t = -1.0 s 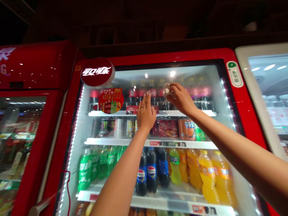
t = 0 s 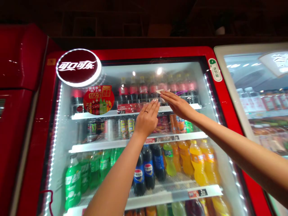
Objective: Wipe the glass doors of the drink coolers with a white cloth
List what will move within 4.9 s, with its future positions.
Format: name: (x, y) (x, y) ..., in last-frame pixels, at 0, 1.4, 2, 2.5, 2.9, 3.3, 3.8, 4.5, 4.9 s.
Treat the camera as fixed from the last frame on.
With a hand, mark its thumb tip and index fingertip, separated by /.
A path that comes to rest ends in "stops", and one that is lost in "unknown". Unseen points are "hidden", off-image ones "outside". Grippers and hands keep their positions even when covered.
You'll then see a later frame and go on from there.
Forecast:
white cloth: (161, 92) (168, 89) (180, 86) (186, 85) (193, 82) (199, 80) (206, 81) (211, 83) (217, 88)
left hand: (154, 116)/(161, 103) (157, 121)/(164, 110) (182, 119)/(186, 106) (181, 120)/(186, 107) (181, 120)/(186, 107) (185, 118)/(187, 107) (202, 118)/(206, 106) stops
right hand: (168, 102)/(158, 95) (176, 98)/(165, 90) (189, 96)/(177, 89) (193, 94)/(183, 88) (198, 91)/(189, 83) (203, 90)/(194, 82) (211, 91)/(203, 84) (213, 86)/(209, 77) (220, 91)/(212, 87)

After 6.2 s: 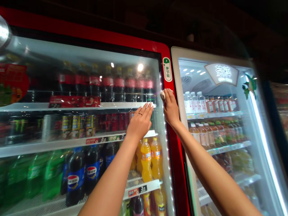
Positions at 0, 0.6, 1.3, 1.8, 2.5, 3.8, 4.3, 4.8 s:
white cloth: (163, 95) (159, 95) (155, 96) (152, 96) (144, 91) (127, 92) (117, 93) (111, 92)
left hand: (148, 119)/(153, 107) (148, 119)/(153, 107) (142, 119)/(149, 108) (118, 121)/(125, 106) (117, 122)/(125, 108) (98, 125)/(106, 111) (99, 126)/(106, 111) (100, 127)/(106, 111)
right hand: (166, 101)/(164, 87) (163, 102)/(158, 88) (158, 100)/(153, 91) (154, 99)/(147, 94) (147, 94)/(139, 88) (128, 97)/(122, 93) (120, 98)/(112, 93) (115, 95)/(106, 90)

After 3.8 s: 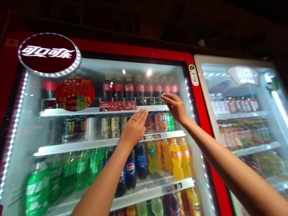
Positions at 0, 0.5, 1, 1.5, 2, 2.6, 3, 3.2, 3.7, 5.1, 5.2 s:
white cloth: (164, 97) (156, 98) (151, 96) (148, 96) (143, 95) (144, 99) (139, 95) (138, 97) (138, 98) (119, 97) (122, 98)
left hand: (142, 125)/(148, 113) (143, 125)/(148, 113) (143, 126)/(148, 113) (142, 126)/(148, 113) (142, 126)/(146, 116) (139, 125)/(145, 114) (128, 124)/(133, 108) (129, 125)/(135, 108) (130, 126)/(136, 110) (100, 133)/(107, 119) (100, 133)/(107, 119)
right hand: (166, 100)/(159, 97) (159, 101)/(152, 98) (154, 99)/(147, 95) (150, 98)/(143, 95) (145, 98)/(137, 95) (148, 103)/(139, 101) (142, 98)/(133, 95) (142, 101)/(132, 99) (140, 101)/(131, 99) (121, 102)/(114, 97) (123, 103)/(117, 99)

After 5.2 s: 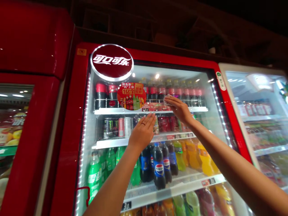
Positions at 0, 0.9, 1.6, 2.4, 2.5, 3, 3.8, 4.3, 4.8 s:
white cloth: (167, 100) (153, 102) (160, 105) (150, 96) (154, 95) (150, 97) (135, 97) (130, 99) (122, 101)
left hand: (151, 129)/(156, 117) (151, 129)/(155, 119) (154, 105)/(159, 100) (148, 104)/(157, 95) (149, 104)/(159, 98) (150, 105)/(155, 98) (134, 106)/(141, 100) (131, 106)/(136, 101) (123, 108)/(128, 104)
right hand: (168, 104)/(162, 100) (155, 105)/(148, 100) (159, 116)/(166, 102) (154, 131)/(154, 118) (154, 131)/(155, 118) (153, 131)/(156, 118) (152, 132)/(156, 118) (153, 132)/(156, 118) (151, 131)/(152, 118)

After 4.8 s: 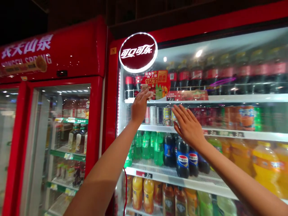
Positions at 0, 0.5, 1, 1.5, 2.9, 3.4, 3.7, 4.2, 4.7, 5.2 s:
white cloth: (145, 91) (138, 82) (135, 83) (135, 88) (114, 91) (114, 95) (114, 93) (124, 92) (127, 97) (130, 97)
left hand: (146, 97)/(151, 93) (139, 92)/(145, 88) (133, 94)/(141, 90) (131, 97)/(140, 94) (116, 98)/(120, 89) (111, 102)/(118, 92) (114, 101)/(121, 93) (120, 102)/(130, 94) (124, 107)/(134, 99) (127, 106)/(135, 98)
right hand: (174, 122)/(174, 108) (148, 111)/(151, 96) (144, 114)/(141, 101) (145, 114)/(142, 101) (146, 114)/(141, 101) (146, 114)/(141, 101) (146, 114)/(141, 101) (147, 114)/(141, 101) (148, 115)/(141, 102) (147, 117)/(142, 105)

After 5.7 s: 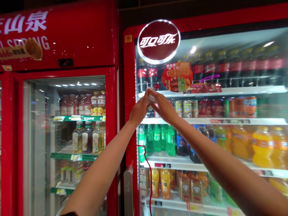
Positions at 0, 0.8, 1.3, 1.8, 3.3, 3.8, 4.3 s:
white cloth: (151, 95) (158, 93) (170, 85) (168, 88) (195, 94) (199, 96) (197, 100)
left hand: (148, 104)/(148, 88) (154, 107)/(154, 97) (155, 112)/(161, 105) (156, 115)/(163, 109) (182, 119)/(191, 110) (181, 120)/(196, 108) (180, 119)/(199, 109)
right hand: (151, 103)/(148, 86) (158, 98)/(152, 92) (169, 90)/(164, 83) (170, 96)/(162, 87) (201, 102)/(191, 95) (204, 106)/(194, 100) (204, 109)/(193, 105)

